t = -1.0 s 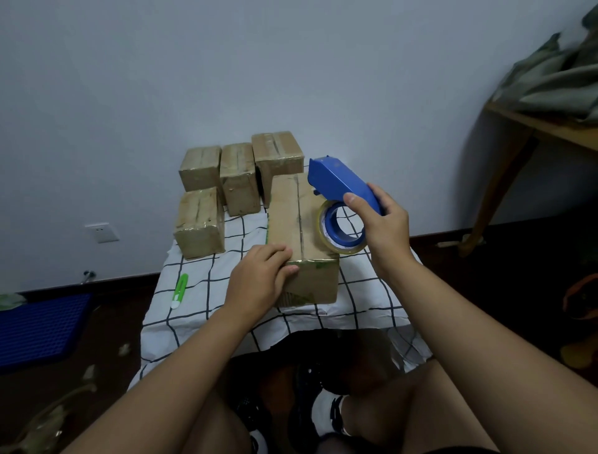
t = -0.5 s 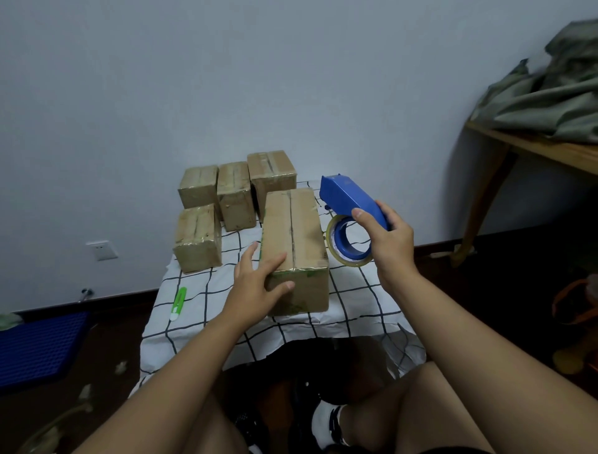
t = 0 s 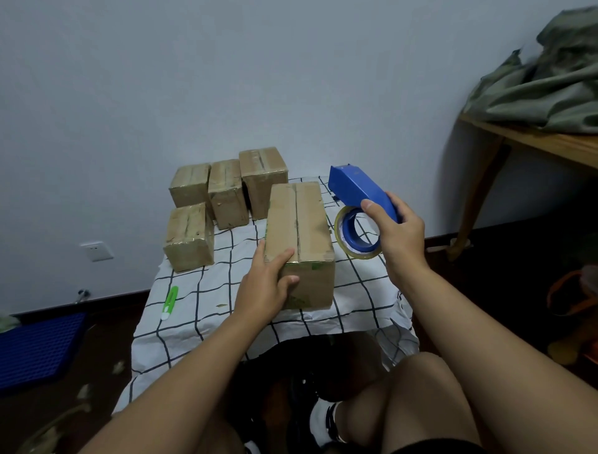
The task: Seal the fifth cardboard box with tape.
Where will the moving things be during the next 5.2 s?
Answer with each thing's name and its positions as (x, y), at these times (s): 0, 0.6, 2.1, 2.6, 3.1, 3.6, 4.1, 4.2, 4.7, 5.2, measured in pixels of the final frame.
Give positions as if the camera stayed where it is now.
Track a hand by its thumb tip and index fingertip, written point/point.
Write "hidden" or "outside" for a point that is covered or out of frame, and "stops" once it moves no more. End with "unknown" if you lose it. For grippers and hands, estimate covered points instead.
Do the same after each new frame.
large taped cardboard box: (301, 243) (328, 190) (303, 183) stops
blue tape dispenser with clear tape roll: (360, 207) (381, 158) (323, 241) (311, 275) (313, 271) (295, 260) (293, 266) (293, 265) (302, 244) (303, 238)
left hand: (297, 271)/(293, 243) (325, 204)/(320, 185) (281, 236)/(282, 240) (265, 261)/(265, 270) (228, 225)/(222, 237) (226, 191)/(219, 197) (225, 182)/(219, 188) (233, 183)/(227, 187) (280, 240)/(281, 239) (304, 272)/(296, 245)
right hand: (369, 198)/(381, 190) (387, 150)/(401, 143) (332, 243)/(332, 218) (319, 289)/(322, 249) (315, 287)/(323, 247) (303, 272)/(313, 239) (297, 271)/(306, 273) (297, 268)/(307, 272) (295, 243)/(305, 254) (313, 247)/(305, 248)

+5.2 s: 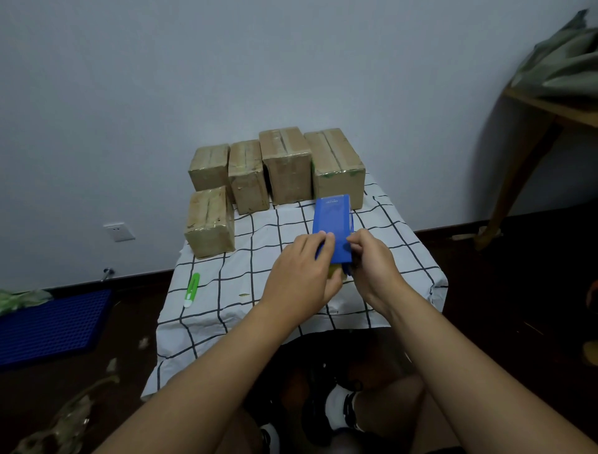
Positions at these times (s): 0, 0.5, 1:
blue tape dispenser with clear tape roll: (334, 230) (334, 231) (362, 229)
left hand: (335, 267)/(325, 238) (336, 266)/(322, 237) (349, 276)/(346, 254)
right hand: (344, 240)/(335, 241) (340, 241)/(333, 248) (363, 237)/(371, 246)

